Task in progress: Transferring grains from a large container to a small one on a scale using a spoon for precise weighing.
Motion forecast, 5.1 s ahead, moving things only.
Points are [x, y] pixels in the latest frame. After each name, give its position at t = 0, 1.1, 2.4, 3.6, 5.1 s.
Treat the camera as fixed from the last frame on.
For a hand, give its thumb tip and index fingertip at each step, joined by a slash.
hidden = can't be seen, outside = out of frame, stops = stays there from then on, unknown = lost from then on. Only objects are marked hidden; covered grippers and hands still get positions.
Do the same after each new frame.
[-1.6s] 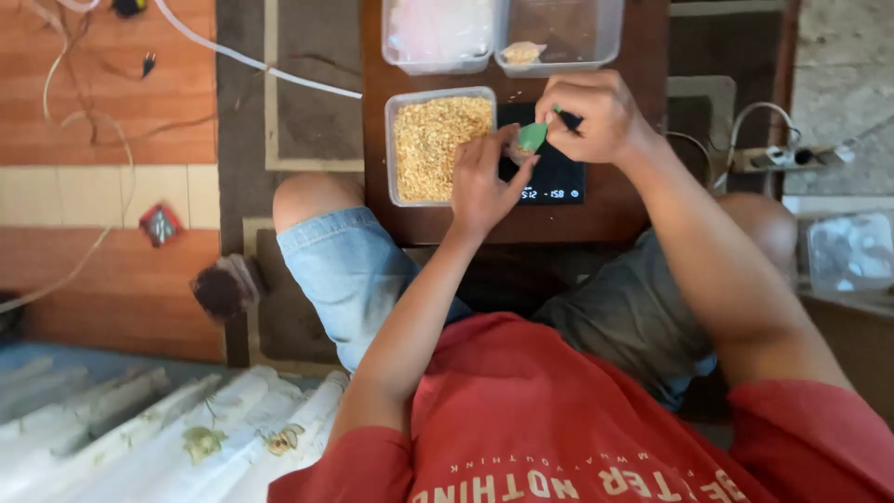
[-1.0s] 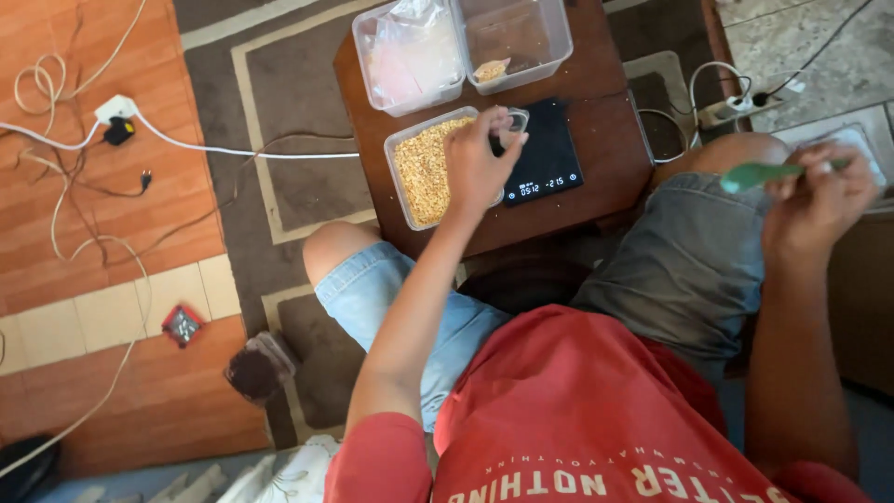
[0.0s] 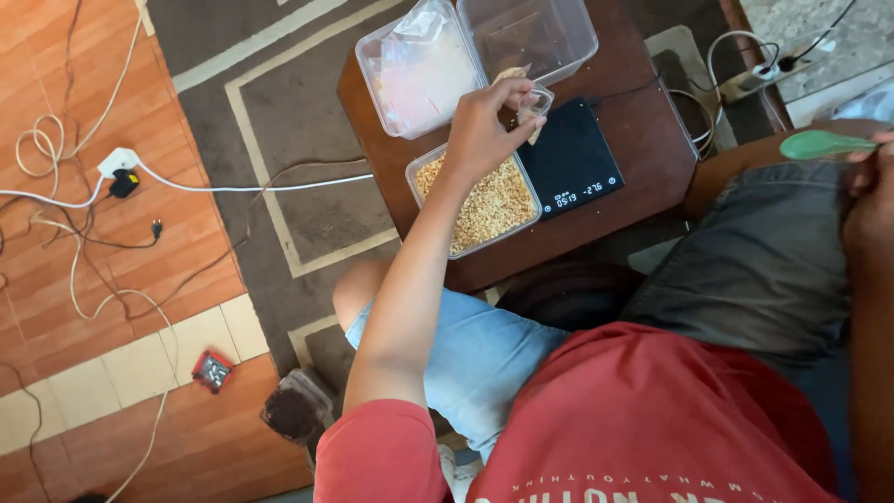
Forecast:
green plastic spoon: [833, 144] [521, 180] [576, 108] [570, 139] [571, 102]
left hand: [540, 122]/[532, 84] [532, 139]/[536, 94] stops
right hand: [893, 146]/[880, 140] [535, 181]/[530, 173] [601, 108]/[592, 100] [594, 135]/[586, 129] [598, 105]/[591, 94]

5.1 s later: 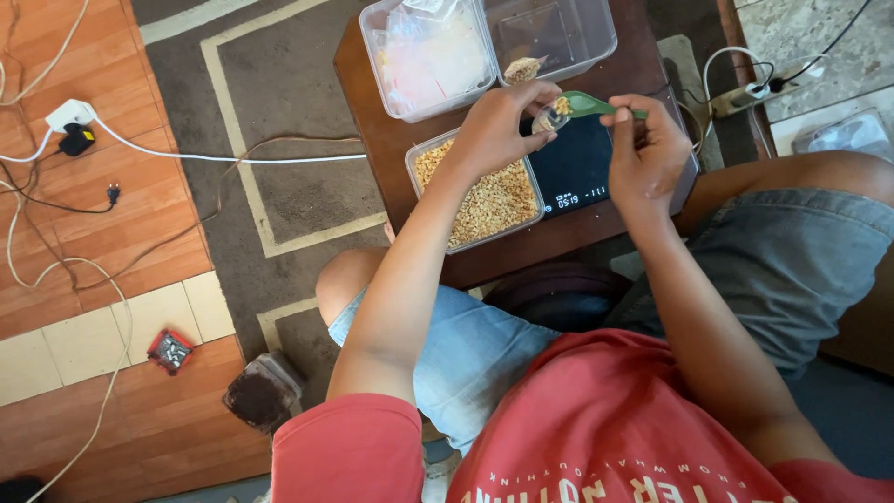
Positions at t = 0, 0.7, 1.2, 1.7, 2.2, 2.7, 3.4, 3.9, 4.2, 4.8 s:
green plastic spoon: [594, 108] [591, 111] [584, 151] [536, 185] [552, 176] [608, 111] [595, 114] [607, 126] [598, 133] [529, 187]
right hand: [621, 114]/[615, 101] [616, 116]/[609, 109] [612, 143]/[604, 137] [558, 185]/[547, 176] [578, 168]/[565, 163] [634, 115]/[626, 103] [620, 123]/[612, 116] [640, 125]/[633, 121] [633, 132]/[624, 126] [548, 188]/[537, 178]

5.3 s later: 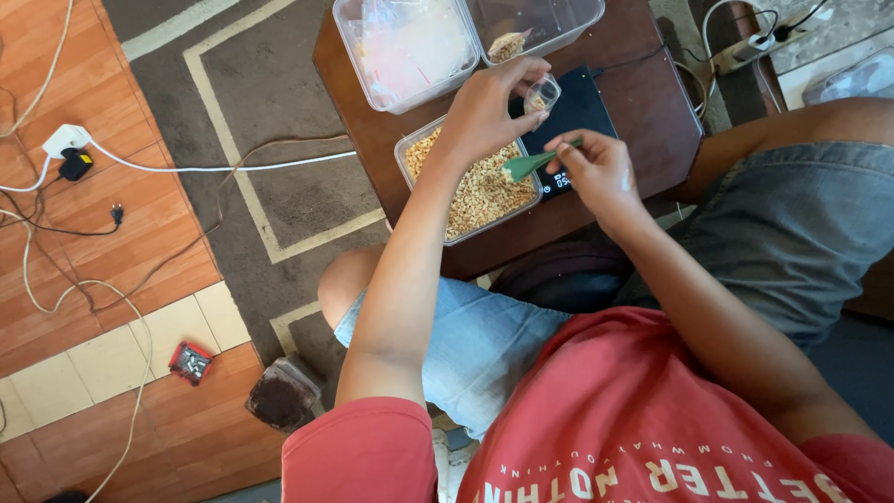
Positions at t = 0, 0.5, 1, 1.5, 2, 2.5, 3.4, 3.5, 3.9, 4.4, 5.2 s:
green plastic spoon: [538, 161] [589, 92] [583, 85] [584, 92] [543, 147] [511, 180] [584, 93] [587, 89] [579, 90] [589, 105] [528, 158]
right hand: [562, 150]/[547, 147] [621, 89]/[608, 82] [609, 88]/[600, 77] [615, 91]/[607, 81] [569, 139]/[554, 131] [530, 176]/[519, 169] [612, 95]/[603, 84] [613, 91]/[605, 79] [604, 94]/[596, 87] [621, 100]/[612, 93] [548, 157]/[537, 147]

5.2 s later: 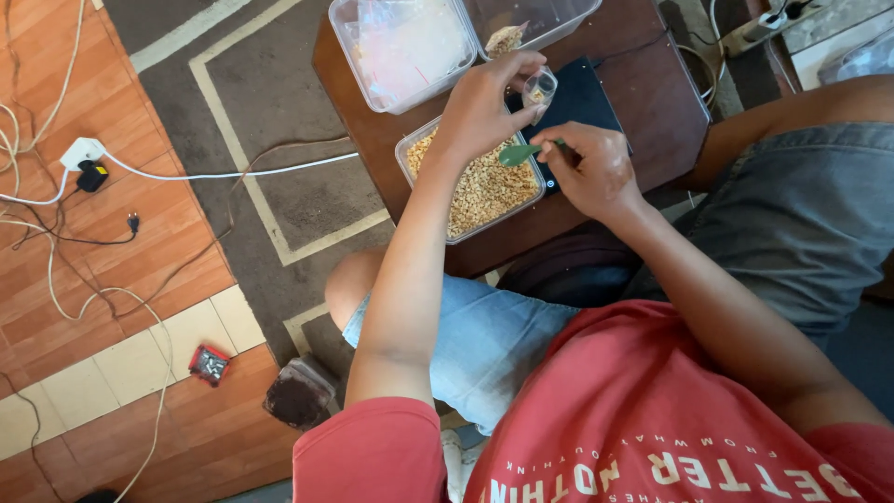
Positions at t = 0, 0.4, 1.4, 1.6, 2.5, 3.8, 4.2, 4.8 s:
green plastic spoon: [528, 151] [520, 162] [567, 120] [584, 84] [583, 82] [533, 157] [577, 94] [571, 77]
right hand: [549, 150]/[537, 139] [538, 158]/[527, 149] [596, 108]/[581, 105] [613, 85]/[601, 76] [616, 84]/[608, 72] [557, 145]/[541, 144] [608, 85]/[593, 82] [600, 82]/[589, 71]

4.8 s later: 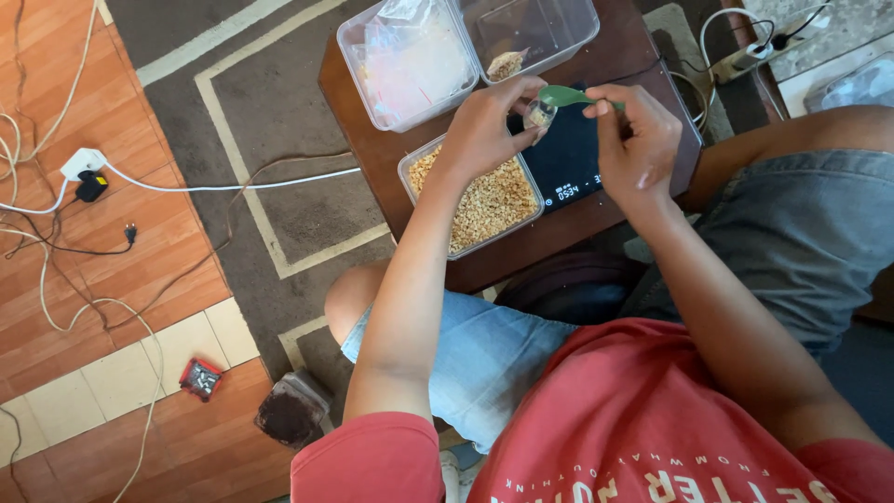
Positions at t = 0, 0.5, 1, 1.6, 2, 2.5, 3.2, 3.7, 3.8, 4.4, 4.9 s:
green plastic spoon: [576, 98] [849, 23] [876, 60] [876, 63] [845, 86] [523, 167] [549, 159] [568, 149] [581, 131] [587, 99] [579, 100]
left hand: [539, 138]/[546, 88] [542, 132]/[549, 82] [545, 132]/[554, 88] [542, 129]/[548, 88] [543, 125]/[548, 88] [544, 130]/[549, 90] [540, 130]/[546, 90] [542, 131]/[545, 91] [537, 133]/[546, 89] [542, 131]/[553, 71] [542, 133]/[554, 71]
right hand: [603, 103]/[592, 93] outside/[882, 36] outside outside outside/[887, 79] [537, 171]/[529, 164] [573, 152]/[553, 156] [599, 138]/[577, 143] [616, 120]/[595, 122] [620, 95]/[599, 94] [613, 98]/[591, 99]

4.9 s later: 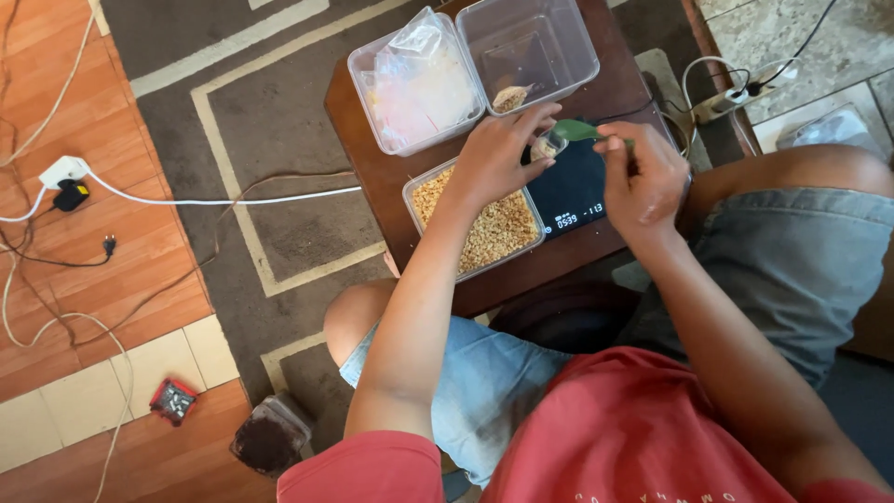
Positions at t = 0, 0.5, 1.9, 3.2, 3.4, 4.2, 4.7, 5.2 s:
green plastic spoon: [587, 133] [544, 203] [588, 131] [528, 207] [540, 204] [589, 138] [596, 148] [537, 206]
right hand: [618, 132]/[597, 132] [568, 197]/[555, 193] [618, 133]/[608, 125] [551, 203]/[538, 196] [569, 195]/[553, 193] [618, 141]/[608, 133] [630, 150]/[620, 143] [559, 201]/[549, 195]

